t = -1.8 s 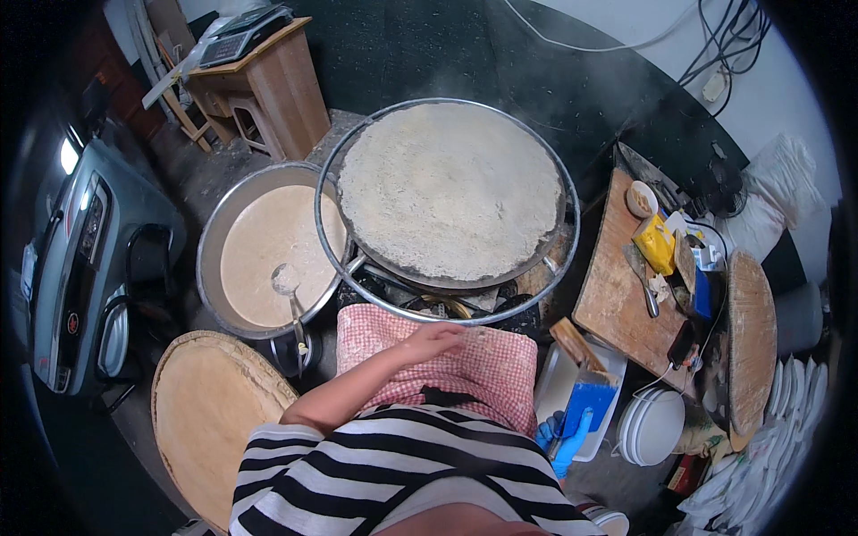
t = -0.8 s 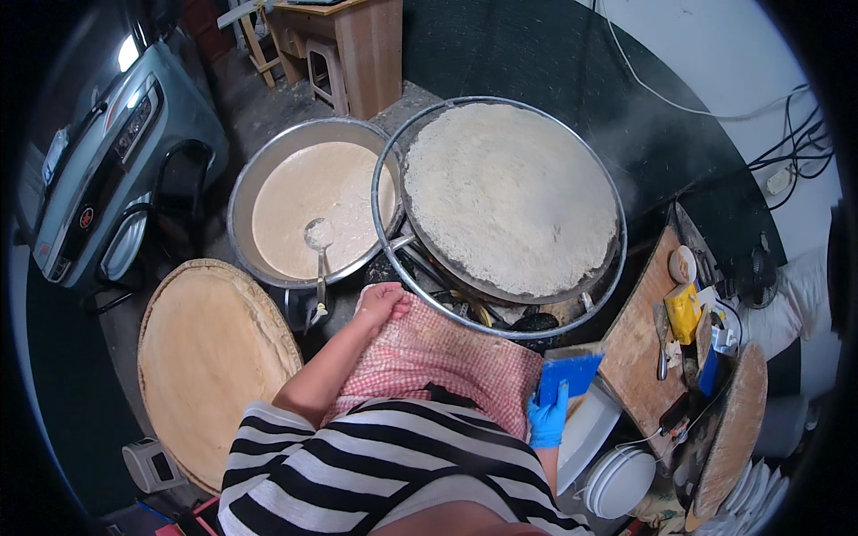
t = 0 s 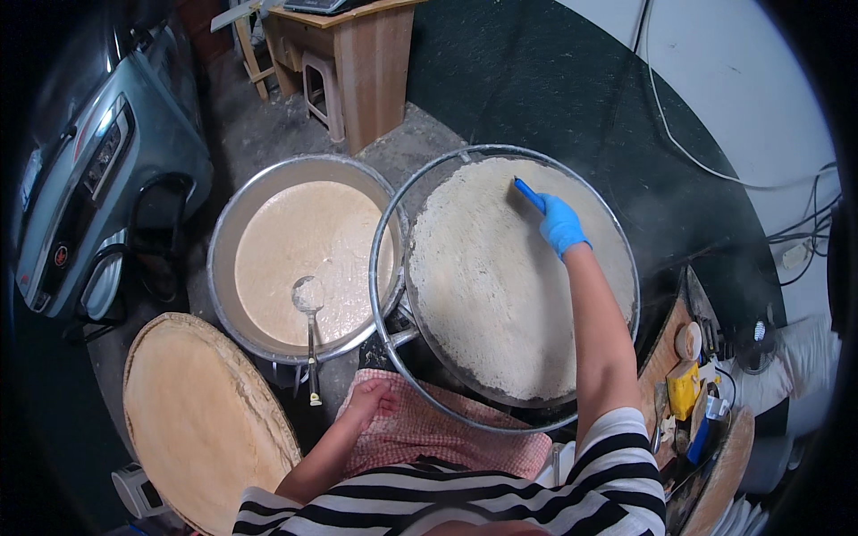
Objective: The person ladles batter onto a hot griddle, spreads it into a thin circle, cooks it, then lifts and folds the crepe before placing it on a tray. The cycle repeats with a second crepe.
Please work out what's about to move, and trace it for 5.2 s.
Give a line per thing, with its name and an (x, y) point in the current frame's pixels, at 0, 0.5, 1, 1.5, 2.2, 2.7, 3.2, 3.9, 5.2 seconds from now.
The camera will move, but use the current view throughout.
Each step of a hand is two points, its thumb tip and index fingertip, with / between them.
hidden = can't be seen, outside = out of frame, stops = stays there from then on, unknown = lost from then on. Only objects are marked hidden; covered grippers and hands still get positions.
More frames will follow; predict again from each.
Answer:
blue scraper with metal blade: (530, 194) (499, 229) (525, 328) (524, 427) (525, 420) (524, 422) (527, 421) (527, 417) (466, 393)
left hand: (385, 382)/(392, 388) (385, 381)/(392, 387) (378, 338)/(387, 344) (398, 328)/(403, 334) (401, 364)/(406, 371) (399, 382)/(397, 367) (399, 382)/(397, 369) (397, 377)/(398, 378) (393, 375)/(398, 377)
right hand: (546, 216)/(537, 203) (502, 242)/(497, 234) (539, 363)/(538, 346) (529, 444)/(530, 431) (528, 439)/(536, 426) (528, 438)/(534, 425) (529, 438)/(536, 424) (528, 439)/(538, 421) (494, 413)/(486, 396)

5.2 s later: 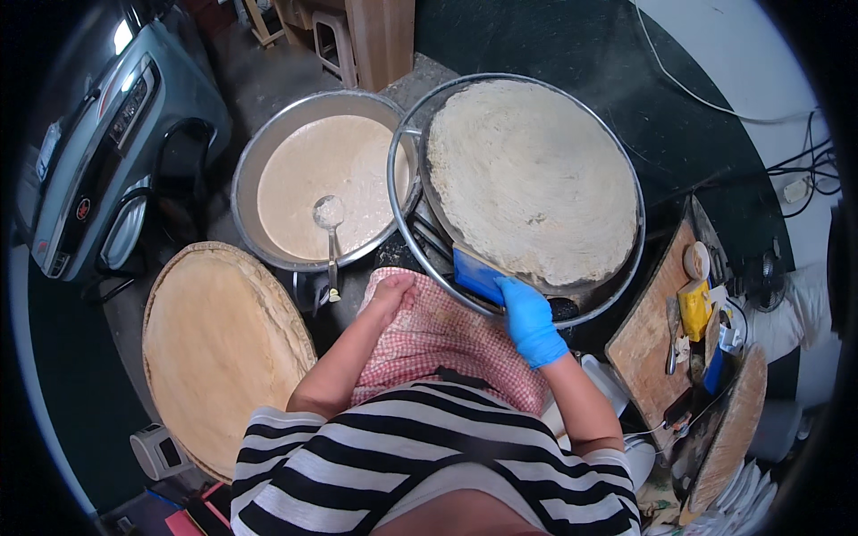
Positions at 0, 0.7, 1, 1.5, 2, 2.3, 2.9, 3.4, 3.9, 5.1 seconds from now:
blue scraper with metal blade: (480, 276) (433, 210) (432, 198) (428, 188) (428, 176) (429, 169) (441, 161) (470, 152) (482, 136) hidden
large thin crepe: (532, 181) (529, 177) (527, 170) (529, 172) (529, 171) (531, 168) (540, 167) (552, 156) (564, 159) (557, 155)
left hand: (410, 277)/(414, 280) (460, 286)/(462, 293) (427, 241)/(428, 250) (469, 286)/(468, 294) (469, 290)/(475, 304) (420, 242)/(428, 255) (426, 250)/(436, 263) (449, 300)/(454, 303) (401, 282)/(406, 287) (400, 281)/(407, 284)
right hand: (508, 296)/(500, 279) (459, 231)/(455, 220) (456, 219)/(453, 207) (451, 208)/(449, 201) (452, 194)/(450, 189) (452, 185)/(451, 186) (465, 179)/(462, 175) (491, 168)/(490, 168) (505, 142)/(502, 145) (514, 163)/(520, 155)

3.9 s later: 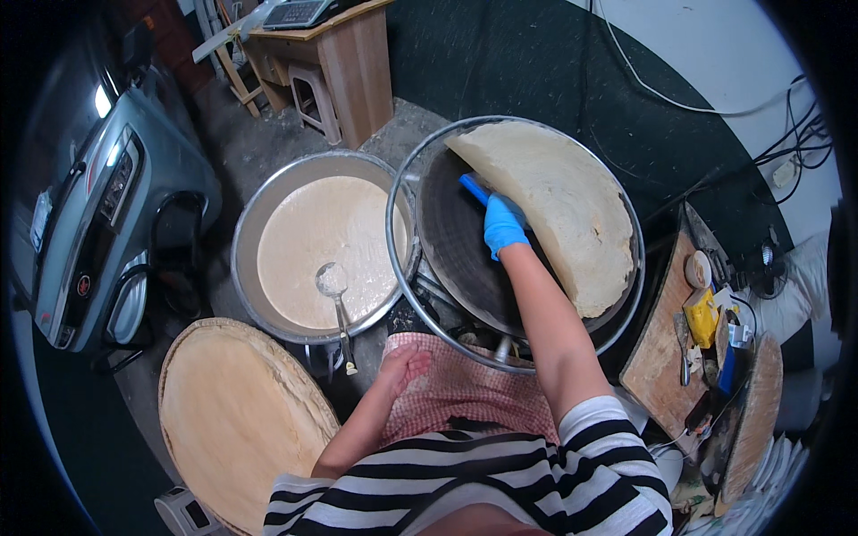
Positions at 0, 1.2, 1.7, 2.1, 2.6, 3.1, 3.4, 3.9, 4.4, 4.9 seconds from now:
blue scraper with metal blade: (475, 189) hidden (463, 254) (467, 284) (497, 299) (528, 314) (553, 353) (524, 372) (518, 371) (518, 351)
large thin crepe: (558, 201) (553, 201) (545, 217) (539, 222) (556, 192) (550, 213) (550, 238) (550, 238) (550, 238) (557, 258)
round rotating griddle with metal ring: (523, 234) (523, 234) (523, 234) (523, 234) (523, 234) (523, 234) (523, 234) (523, 234) (525, 246) (537, 254)
left hand: (413, 345)/(418, 348) (412, 343)/(419, 345) (412, 343)/(419, 345) (413, 342)/(419, 344) (413, 342)/(419, 344) (412, 342)/(418, 344) (411, 341)/(417, 342) (416, 344)/(416, 340) (423, 319)/(417, 302) (457, 304)/(468, 286)
right hand: (498, 192)/(495, 195) (510, 213)/(514, 202) (487, 259)/(488, 250) (490, 293)/(488, 278) (538, 224)/(542, 212) (546, 332)/(543, 312) (554, 383)/(556, 364) (539, 388)/(530, 377) (532, 384)/(521, 376) (535, 368)/(523, 356)

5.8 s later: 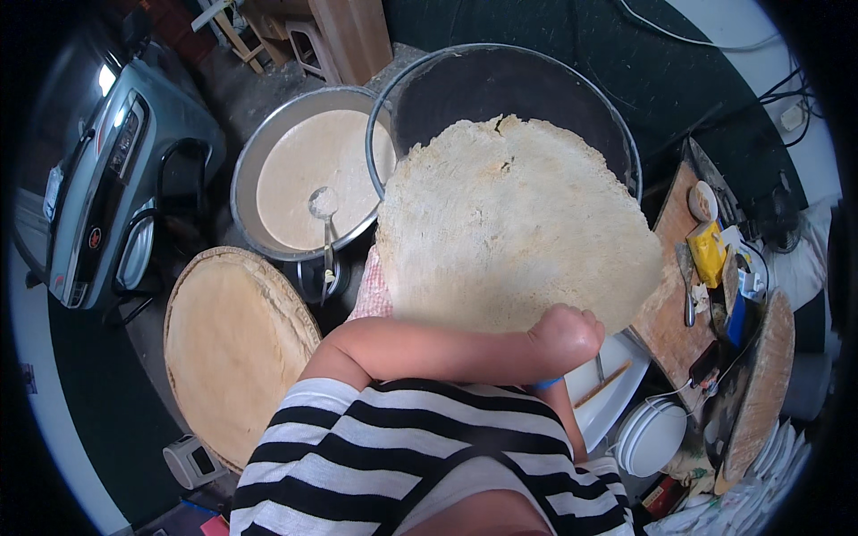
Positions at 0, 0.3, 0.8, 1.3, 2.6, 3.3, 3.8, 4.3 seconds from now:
blue scraper with metal blade: hidden hidden hidden hidden (631, 304) (606, 251) (595, 254) (614, 277)
large thin crepe: (516, 228) (512, 232) (510, 215) (521, 227) (279, 243) (230, 398) (239, 384) (232, 337)
left hand: (576, 343)/(578, 336) (564, 361)/(566, 352) (437, 309)/(442, 261) (449, 296)/(464, 284) (107, 248)/(115, 214) (246, 456)/(244, 454) (280, 454)/(281, 458) (263, 426)/(253, 433)
right hand: (531, 311)/(526, 292) (537, 286)/(532, 269) (540, 263)/(535, 248) (552, 299)/(547, 283) (620, 339)/(631, 317) (611, 293)/(620, 261) (602, 294)/(611, 264) (625, 296)/(619, 284)

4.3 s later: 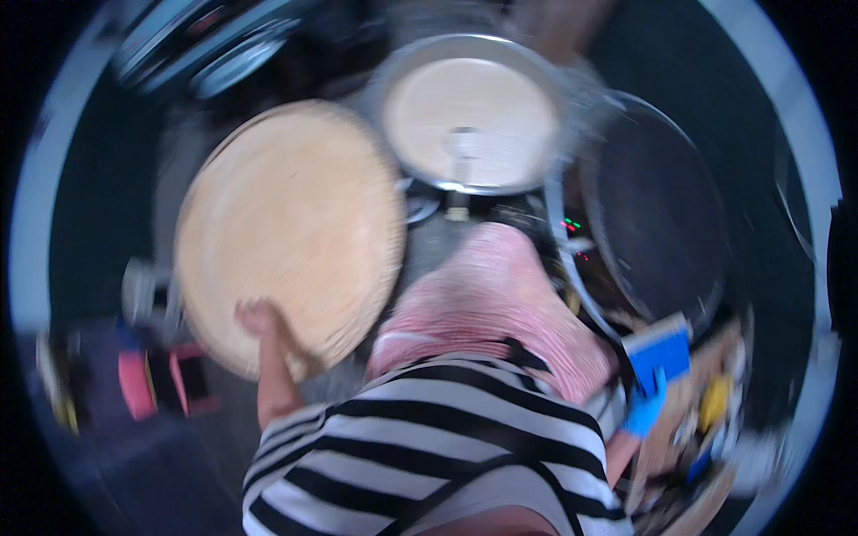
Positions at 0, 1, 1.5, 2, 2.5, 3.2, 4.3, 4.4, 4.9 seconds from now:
wooden T-shaped batter spreader with metal handle: hidden (597, 414) (589, 424) (577, 441) (582, 447) (586, 444) (590, 450) stops
blue scraper with metal blade: (658, 354) (677, 394) stops
metal ladle: (461, 161) (461, 161) (461, 161) (468, 151) (487, 129) (480, 120) (502, 147) (499, 142) (486, 126)
left hand: (258, 299)/(242, 300) (360, 203)/(350, 185) (419, 181)/(405, 167) (443, 175)/(448, 185) (445, 178)/(438, 182) (456, 163)/(445, 162) (460, 175)/(473, 182) (456, 170)/(470, 177) (442, 149)/(458, 157)
right hand: (656, 373)/(654, 362) (588, 414)/(587, 412) (584, 411)/(579, 411) (555, 444)/(549, 442) (559, 445)/(551, 450) (564, 445)/(557, 450) (569, 454)/(562, 453) (573, 456)/(565, 452) (566, 449)/(550, 446)

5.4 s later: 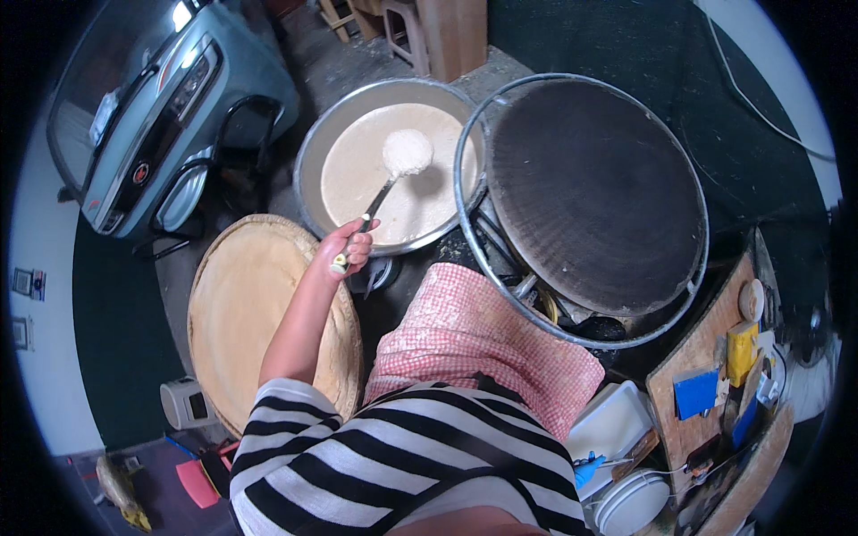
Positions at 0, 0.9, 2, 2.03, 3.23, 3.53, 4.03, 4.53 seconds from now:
wooden T-shaped batter spreader with metal handle: (622, 460) (688, 241) (542, 135) (540, 137) (564, 192) (579, 220) (577, 205) (557, 185)
metal ladle: (393, 180) (521, 138) (399, 222) (399, 222) (397, 214) stops
left hand: (358, 219)/(379, 221) (466, 213)/(470, 190) (389, 268)/(392, 271) (389, 267)/(390, 268) (474, 223)/(475, 234) (472, 242)/(476, 251) (476, 235)/(479, 247) (490, 275)/(493, 284)
right hand: (604, 455)/(589, 450) (653, 278)/(640, 280) (557, 170)/(557, 147) (553, 174)/(553, 150) (574, 238)/(576, 208) (585, 263)/(586, 226) (583, 251)/(584, 217) (572, 243)/(574, 208)

